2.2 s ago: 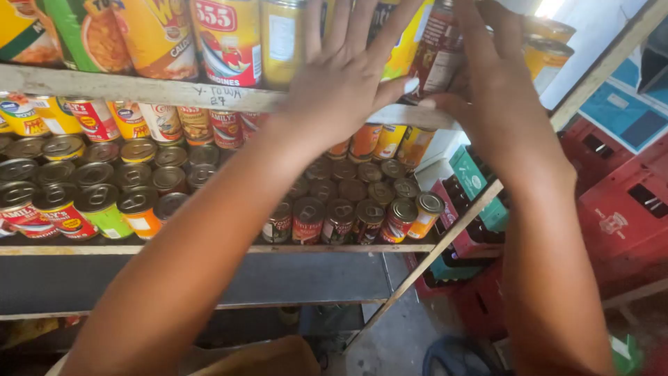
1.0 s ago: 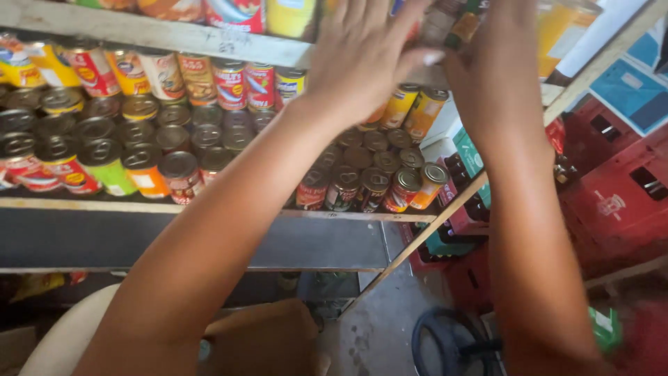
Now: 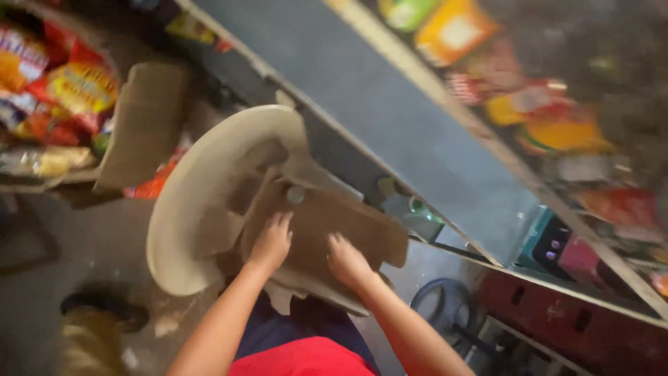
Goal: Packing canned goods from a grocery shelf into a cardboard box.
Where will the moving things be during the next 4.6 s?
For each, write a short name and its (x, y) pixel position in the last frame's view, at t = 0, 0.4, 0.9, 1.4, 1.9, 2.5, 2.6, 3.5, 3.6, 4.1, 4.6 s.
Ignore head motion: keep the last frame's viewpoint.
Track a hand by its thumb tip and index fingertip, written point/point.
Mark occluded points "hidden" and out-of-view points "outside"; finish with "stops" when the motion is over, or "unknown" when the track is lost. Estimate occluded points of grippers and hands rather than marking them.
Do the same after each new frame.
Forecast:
white tuna can with green lid: (295, 194) (295, 194) (299, 210) (304, 230) (465, 240) outside outside (660, 296) (581, 281) (335, 238) (302, 220)
yellow can with dark lettering: outside outside outside outside outside outside outside outside outside (364, 243) (317, 228)
left hand: (291, 235)/(291, 213) (290, 222)/(285, 198) (288, 227)/(288, 203) (290, 240)/(303, 216) (439, 283)/(484, 217) outside outside (648, 331)/outside (607, 328)/(570, 237) (343, 259)/(332, 219) (294, 230)/(299, 205)
right hand: (330, 255)/(329, 237) (307, 222)/(308, 198) (288, 209)/(288, 192) (301, 241)/(324, 218) (434, 261)/(482, 237) outside outside outside outside (354, 256)/(370, 227) (316, 232)/(324, 219)

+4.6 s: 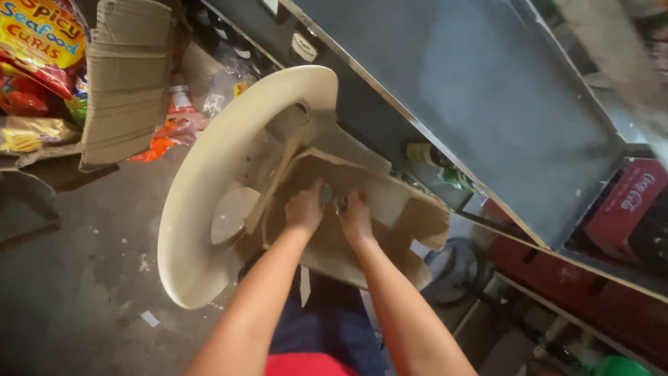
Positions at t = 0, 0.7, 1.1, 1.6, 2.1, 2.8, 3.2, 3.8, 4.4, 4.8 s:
white tuna can with green lid: (325, 194) (317, 161) stops
yellow can with dark lettering: (342, 202) (339, 166) stops
yellow-orange pull-tab can: outside outside outside outside outside hidden hidden (412, 259) (309, 191) (311, 177)
orange pull-tab can: outside outside outside outside outside hidden hidden (454, 273) (342, 201) (330, 182)
left hand: (316, 206)/(319, 177) (317, 191)/(298, 167) (464, 266)/(482, 228) unknown
right hand: (340, 204)/(348, 190) (337, 198)/(346, 185) (449, 247)/(454, 221) outside outside unknown

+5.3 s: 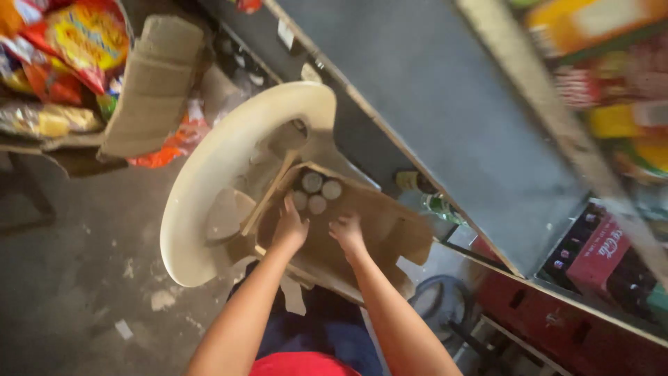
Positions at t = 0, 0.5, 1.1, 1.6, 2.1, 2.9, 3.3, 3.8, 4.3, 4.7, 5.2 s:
yellow Argentina can: outside outside outside outside outside outside (447, 303) (323, 227) (300, 202) stops
yellow and red meat can: outside outside outside outside outside outside (492, 311) (353, 236) (322, 210) hidden hidden
left hand: (310, 219)/(287, 190) (419, 267)/(430, 224) outside outside outside unknown
right hand: (332, 223)/(344, 210) (437, 267)/(451, 248) outside outside outside outside (471, 316)/(496, 279) (350, 246)/(358, 220) (326, 222)/(331, 194) (320, 221)/(335, 200) (464, 256)/(494, 228)

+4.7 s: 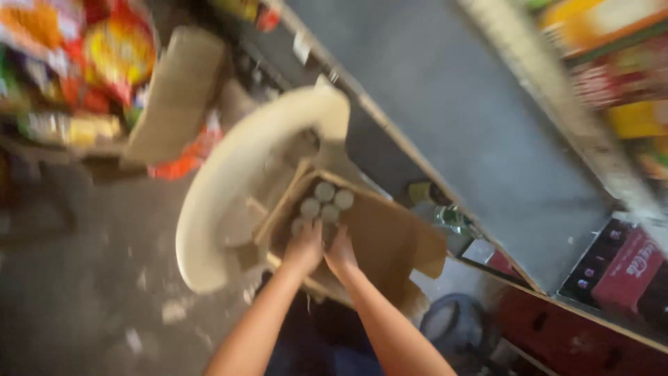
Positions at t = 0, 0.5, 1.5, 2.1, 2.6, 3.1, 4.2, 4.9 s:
red sardine can with pull tab: outside outside hidden hidden outside (394, 279) hidden (313, 225)
red sardine can: outside outside hidden outside outside (418, 290) (336, 240) (322, 240)
left hand: (319, 240)/(318, 223) (489, 288)/(527, 265) outside unknown
right hand: (321, 240)/(337, 220) (455, 272)/(483, 244) outside outside outside (405, 294)/(429, 272) (340, 251)/(353, 230) (333, 246)/(339, 232)

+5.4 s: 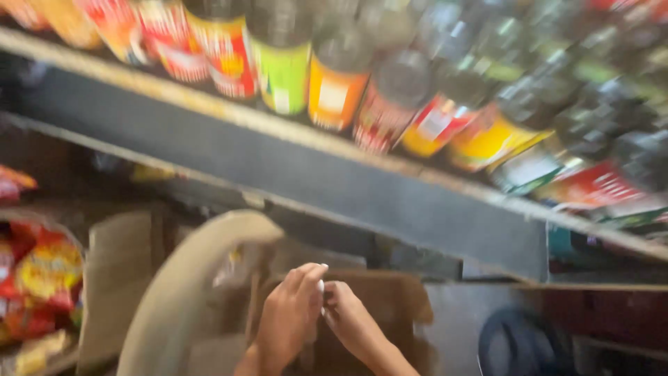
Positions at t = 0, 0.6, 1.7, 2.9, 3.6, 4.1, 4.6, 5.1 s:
white and red can with green lid: outside outside outside (347, 329) hidden hidden hidden hidden
golden 555 sardine can: outside outside outside (368, 321) (346, 339) hidden hidden hidden
left hand: (318, 290)/(320, 268) outside outside (353, 344)/(344, 309) (327, 337)/(329, 336) (337, 267)/(348, 237) outside outside
right hand: (323, 312)/(325, 290) outside outside (362, 333)/(369, 305) (358, 338)/(351, 327) (339, 288)/(330, 255) outside outside

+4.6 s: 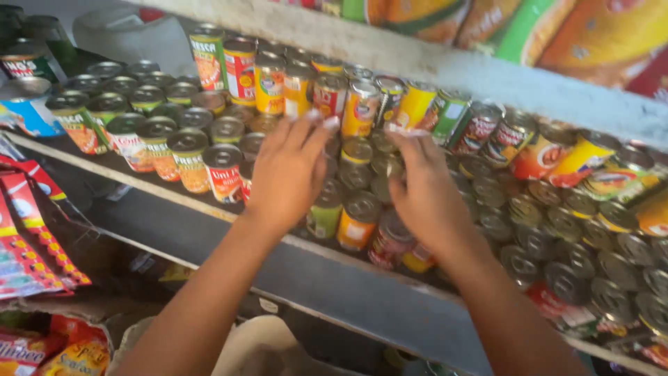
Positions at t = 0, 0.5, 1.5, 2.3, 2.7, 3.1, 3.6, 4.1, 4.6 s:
red and yellow sardine can: (329, 98) (328, 104) (369, 297) outside outside hidden hidden hidden hidden
yellow-orange can with red lettering: (361, 109) (364, 124) (415, 285) outside outside hidden hidden hidden hidden
yellow can with blue logo: (270, 85) (270, 85) (270, 85) (270, 85) (270, 85) (270, 85) (270, 85) (270, 85) (283, 91)
left hand: (317, 161)/(333, 126) (335, 126)/(336, 89) (385, 306)/(366, 256) outside outside outside/(340, 367) (239, 287)/(244, 258) (259, 114)/(265, 73) (291, 107)/(286, 71)
right hand: (393, 172)/(392, 132) (372, 139)/(382, 117) (414, 308)/(418, 249) outside outside outside (323, 318)/(308, 287) (332, 122)/(325, 70) (316, 120)/(324, 97)

